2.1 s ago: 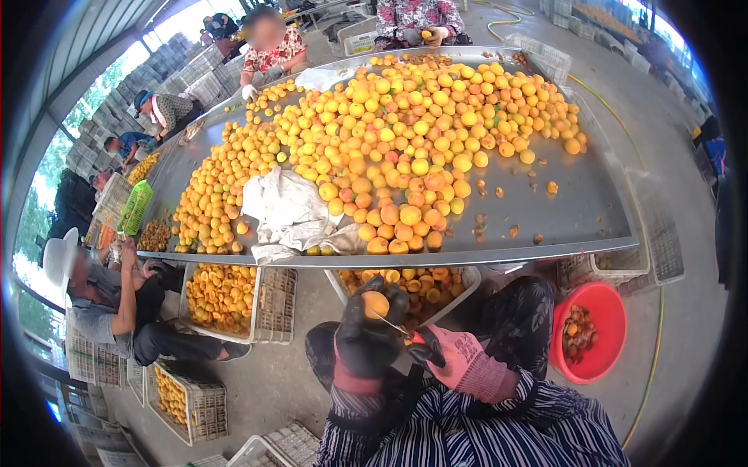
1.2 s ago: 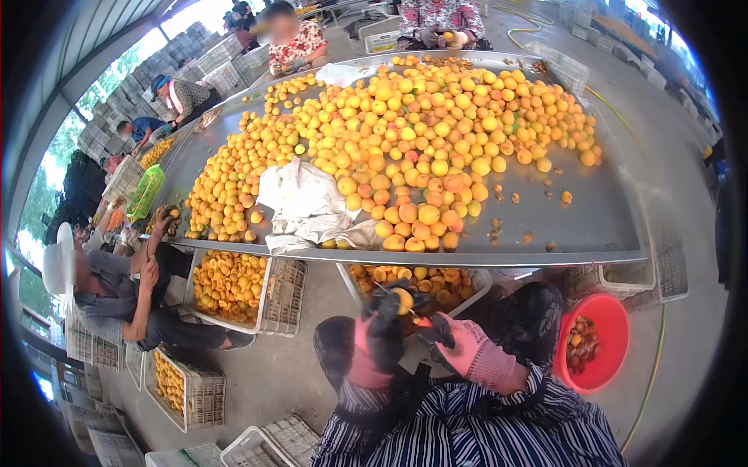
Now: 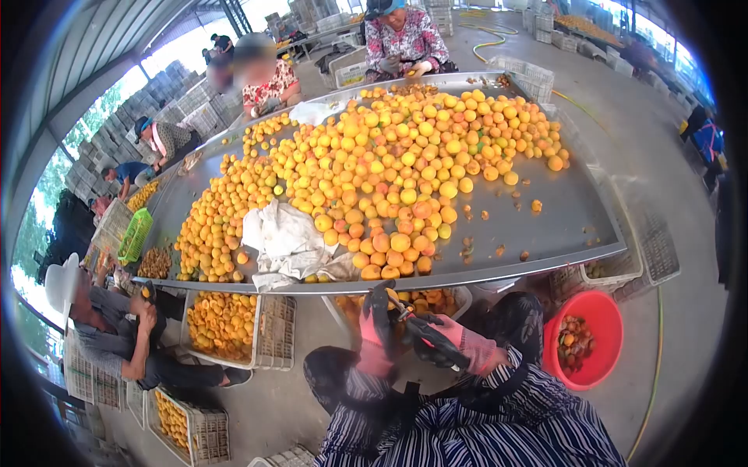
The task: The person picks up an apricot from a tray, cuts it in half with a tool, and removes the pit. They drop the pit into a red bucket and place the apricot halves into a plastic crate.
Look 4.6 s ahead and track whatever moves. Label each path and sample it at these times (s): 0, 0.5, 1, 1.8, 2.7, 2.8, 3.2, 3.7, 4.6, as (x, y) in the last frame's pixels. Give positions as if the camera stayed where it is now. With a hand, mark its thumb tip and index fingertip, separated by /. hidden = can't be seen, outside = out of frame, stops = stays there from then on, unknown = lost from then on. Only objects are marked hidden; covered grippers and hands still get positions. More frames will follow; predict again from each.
red-handled curved pitting knife: (406, 313) (441, 267) (433, 274) (406, 284) (444, 326) (444, 328) (434, 335) (467, 289) (501, 250)
orange apricot: (392, 300) hidden hidden (404, 316) (381, 326) (378, 327) (383, 328) (396, 313) hidden
left hand: (399, 309)/(389, 287) (420, 292)/(418, 280) (443, 314)/(439, 288) (402, 318)/(397, 299) (375, 308)/(399, 298) (377, 317)/(391, 304) (391, 328)/(373, 300) (417, 321)/(402, 282) (468, 218)/(475, 226)
right hand: (428, 329)/(411, 322) (434, 283)/(442, 266) (435, 290)/(428, 284) (406, 294)/(400, 287) (419, 330)/(410, 306) (419, 337)/(407, 315) (409, 340)/(409, 318) (443, 304)/(432, 296) (485, 252)/(482, 236)

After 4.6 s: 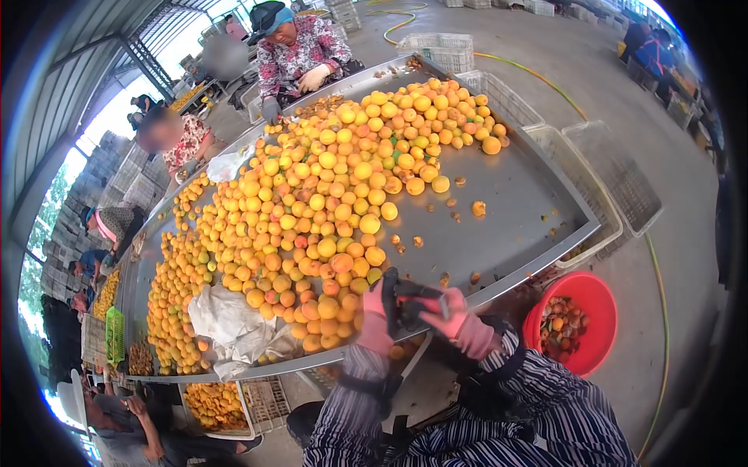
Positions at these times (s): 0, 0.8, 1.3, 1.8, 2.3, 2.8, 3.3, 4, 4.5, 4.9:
red-handled curved pitting knife: (435, 304) (438, 294) (412, 374) (322, 462) outside (331, 314) (333, 365) (363, 420) (370, 404) (386, 408)
large yellow apricot: hidden hidden hidden hidden hidden hidden (313, 372) (333, 424) (350, 428) (312, 439)
left hand: (388, 272)/(400, 275) (367, 291)/(354, 285) (342, 375)/(335, 361) (152, 462)/(148, 444) outside (317, 430)/(315, 423) (295, 408)/(296, 385) (357, 429)/(323, 406) (348, 440)/(347, 411) (309, 450)/(306, 418)
right hand: (414, 312)/(408, 292) (420, 290)/(419, 266) (393, 382)/(386, 356) outside/(302, 455) outside (336, 320)/(327, 300) (331, 385)/(317, 364) (356, 432)/(345, 411) (360, 420)/(360, 392) (401, 423)/(385, 405)

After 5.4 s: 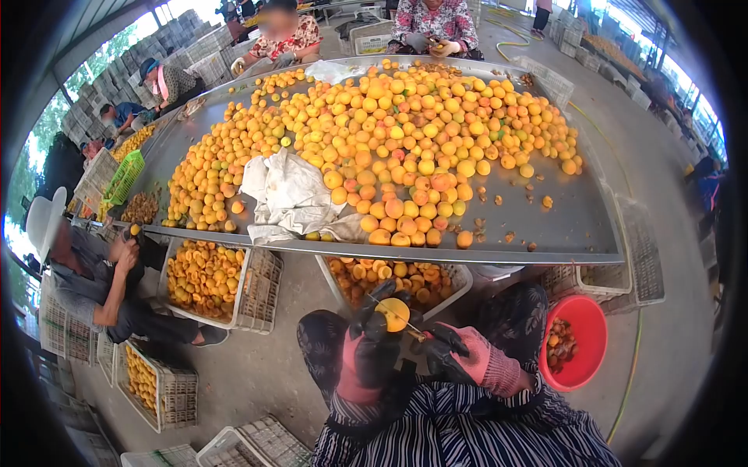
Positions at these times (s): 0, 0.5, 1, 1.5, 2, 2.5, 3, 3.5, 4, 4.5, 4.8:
red-handled curved pitting knife: (425, 336) (420, 332) (418, 337) (415, 331) (412, 331) (412, 334) (448, 297) (422, 268) (436, 274) (417, 300) (446, 266)
large yellow apricot: (392, 314) (390, 309) (392, 313) (386, 311) (385, 308) (383, 306) (380, 302) hidden hidden hidden hidden
left hand: (375, 320)/(391, 289) (378, 311)/(395, 288) (368, 301)/(396, 288) (365, 306)/(384, 290) (371, 307)/(389, 289) (360, 297)/(394, 294) (361, 293)/(399, 287) (396, 282)/(404, 274) (439, 316)/(429, 292) (443, 348)/(440, 327) (436, 309)/(419, 288)
right hand: (439, 354)/(424, 332) (433, 349)/(419, 328) (434, 356)/(422, 336) (429, 347)/(418, 326) (426, 348)/(415, 328) (427, 352)/(418, 334) (450, 316)/(445, 294) (423, 293)/(425, 270) (449, 286)/(431, 276) (427, 328)/(410, 318) (444, 286)/(440, 267)

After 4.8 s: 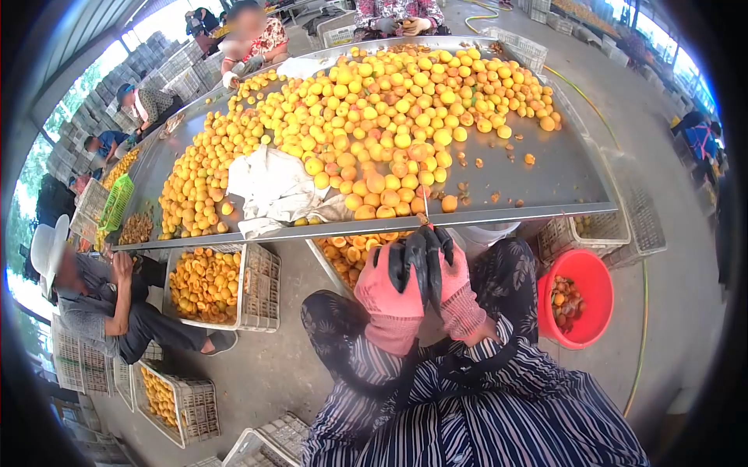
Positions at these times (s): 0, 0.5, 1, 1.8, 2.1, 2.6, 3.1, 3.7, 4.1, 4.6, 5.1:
red-handled curved pitting knife: (428, 226) (399, 272) (378, 311) (414, 278) (419, 255) (428, 276) (441, 275) (454, 266) (471, 244) (495, 183) (474, 179)
large yellow apricot: hidden hidden hidden (348, 293) (348, 294) (354, 291) (358, 289) (375, 280) (417, 224) (436, 188) (430, 190)
left hand: (421, 266)/(401, 248) (433, 307)/(425, 284) (432, 339)/(430, 317) (336, 280)/(354, 273) (334, 279)/(355, 273) (345, 275)/(367, 275) (344, 267)/(370, 272) (385, 283)/(378, 253) (441, 234)/(432, 209) (452, 192)/(444, 171) (431, 156)/(433, 162)
right hand: (429, 246)/(423, 228) (422, 277)/(408, 275) (416, 299)/(402, 306) (400, 275)/(399, 280) (409, 253)/(401, 254) (401, 285)/(392, 263) (415, 281)/(403, 272) (432, 270)/(416, 267) (443, 247)/(436, 216) (480, 186)/(466, 182) (465, 191)/(462, 160)

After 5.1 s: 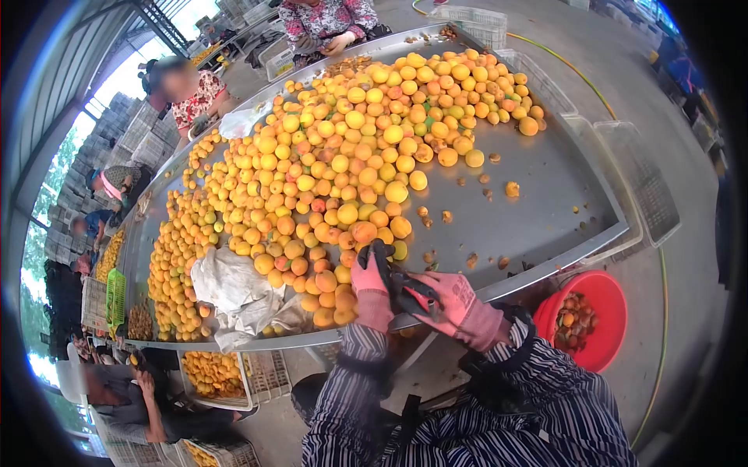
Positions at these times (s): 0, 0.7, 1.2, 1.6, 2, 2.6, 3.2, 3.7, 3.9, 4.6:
red-handled curved pitting knife: (423, 298) (434, 281) (392, 257) (470, 249) (615, 224) (437, 274) (394, 357) (403, 376) (392, 398) (374, 416)
large yellow apricot: (373, 313) (375, 298) hidden hidden hidden hidden hidden hidden hidden hidden
small greenish-yellow apricot: (400, 250) (400, 250) (421, 247) (443, 244) (609, 195) hidden hidden hidden hidden hidden
small orange apricot: (413, 289) (413, 289) (413, 289) (413, 289) (413, 289) (413, 289) (376, 345) (338, 393) (336, 404) (355, 415)
left hand: (376, 245)/(383, 246) (367, 277)/(375, 276) (374, 373)/(374, 348) (368, 351)/(378, 338) (371, 345)/(386, 341) (384, 368)/(385, 360) (376, 375)/(369, 346) (325, 417)/(326, 382) (322, 427)/(323, 390) (350, 436)/(351, 405)
right hand: (414, 313)/(404, 276) (422, 292)/(422, 265) (399, 262)/(400, 238) (463, 233)/(444, 235) (623, 196)/(612, 195) (440, 286)/(445, 268) (388, 374)/(373, 331) (418, 394)/(411, 362) (402, 415)/(386, 397) (381, 438)/(372, 418)

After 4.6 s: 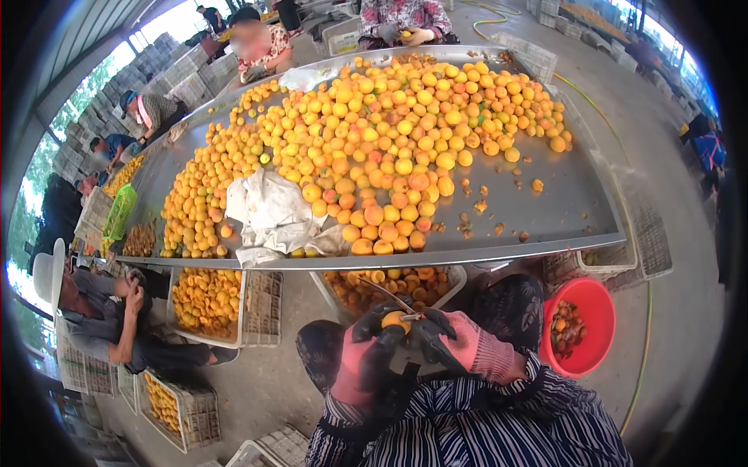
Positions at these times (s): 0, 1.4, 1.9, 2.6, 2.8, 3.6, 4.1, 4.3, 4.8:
red-handled curved pitting knife: (422, 318) (419, 325) (415, 318) (412, 316) (404, 319) (413, 285) (420, 278) (423, 272) (441, 269)
small orange apricot: (396, 322) (378, 295) (384, 291) (387, 299) (386, 299) (375, 308) (406, 305) (418, 304) (371, 319)
left hand: (399, 332)/(400, 305) (367, 300)/(389, 275) (367, 289)/(390, 266) (368, 293)/(390, 278) (370, 289)/(389, 279) (362, 298)/(384, 291) (419, 326)/(398, 292) (406, 317)/(403, 291) (365, 316)/(375, 300)
right hand: (425, 342)/(418, 321) (432, 344)/(419, 320) (428, 338)/(417, 315) (421, 336)/(412, 316) (413, 338)/(407, 314) (412, 308)/(411, 283) (419, 294)/(417, 281) (421, 293)/(417, 283) (420, 278)/(418, 263)

